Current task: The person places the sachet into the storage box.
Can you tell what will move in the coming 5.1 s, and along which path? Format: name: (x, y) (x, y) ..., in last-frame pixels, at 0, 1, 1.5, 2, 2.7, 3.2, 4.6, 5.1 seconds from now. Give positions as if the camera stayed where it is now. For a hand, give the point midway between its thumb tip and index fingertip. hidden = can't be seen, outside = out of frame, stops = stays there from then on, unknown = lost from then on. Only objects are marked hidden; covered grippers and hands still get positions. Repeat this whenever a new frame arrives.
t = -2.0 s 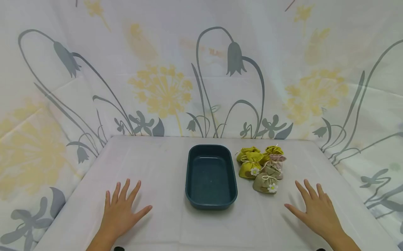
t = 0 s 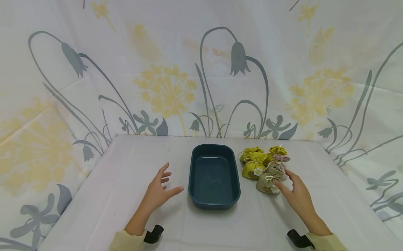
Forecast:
gray-green sachet: (269, 181) (269, 181) (269, 181) (268, 181) (262, 174) (254, 169) (233, 156) (223, 154)
left hand: (178, 174) (191, 176) (194, 178) stops
right hand: (281, 174) (277, 171) (275, 170) (276, 168) (270, 161) (263, 155) (238, 142) (227, 140)

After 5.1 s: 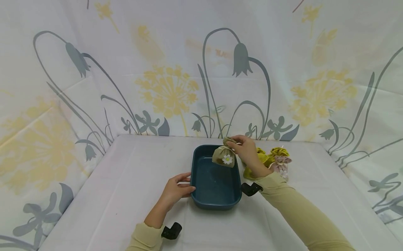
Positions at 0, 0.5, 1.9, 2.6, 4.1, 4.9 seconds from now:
gray-green sachet: (224, 155) (215, 154) (207, 155) stops
right hand: (229, 141) (218, 141) (211, 142) (215, 140) (242, 172) (271, 175)

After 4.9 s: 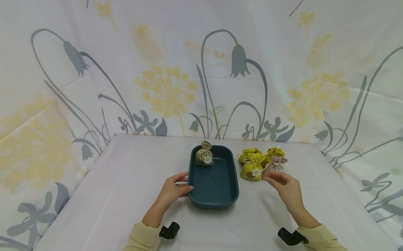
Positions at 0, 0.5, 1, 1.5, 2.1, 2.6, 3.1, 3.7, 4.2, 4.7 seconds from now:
pink sachet: (275, 167) (275, 167) (275, 167) (275, 167) (274, 170) (274, 172) (273, 178) (268, 180) (259, 175) (248, 169)
right hand: (268, 175) (280, 170) (288, 163) (284, 159) (278, 160) (280, 162) (281, 166) (277, 167) (268, 161) (255, 154)

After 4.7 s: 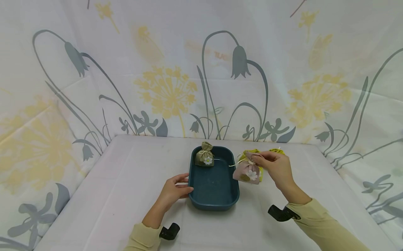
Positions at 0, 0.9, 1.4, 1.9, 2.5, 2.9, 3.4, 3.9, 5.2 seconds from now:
pink sachet: (248, 170) (224, 164) (213, 162) (207, 166) stops
right hand: (255, 155) (228, 149) (217, 148) (209, 151) (207, 153) (212, 151) (217, 156) (227, 162) (266, 173)

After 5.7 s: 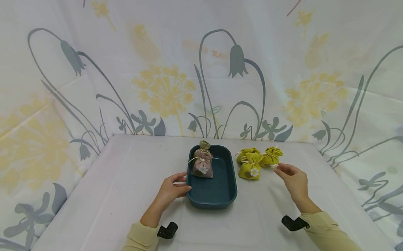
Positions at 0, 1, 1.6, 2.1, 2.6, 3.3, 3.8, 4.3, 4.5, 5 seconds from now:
yellow sachet: (271, 157) (271, 157) (270, 157) (270, 160) (270, 169) (273, 177) (265, 176) (251, 172) (246, 170) (229, 168)
right hand: (277, 165) (281, 151) (273, 149) (273, 152) (276, 157) (280, 165) (273, 165) (259, 159) (253, 157) (234, 155)

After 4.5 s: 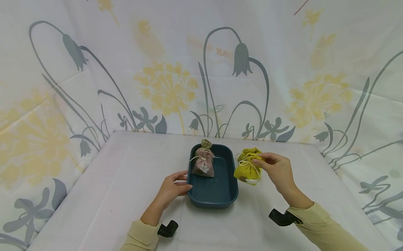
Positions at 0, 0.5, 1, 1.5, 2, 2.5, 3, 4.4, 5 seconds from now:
yellow sachet: (248, 171) (231, 168) (214, 169) (205, 174) stops
right hand: (255, 158) (237, 155) (217, 158) (205, 163) (203, 166) (208, 163) (216, 168) (251, 179) (263, 170)

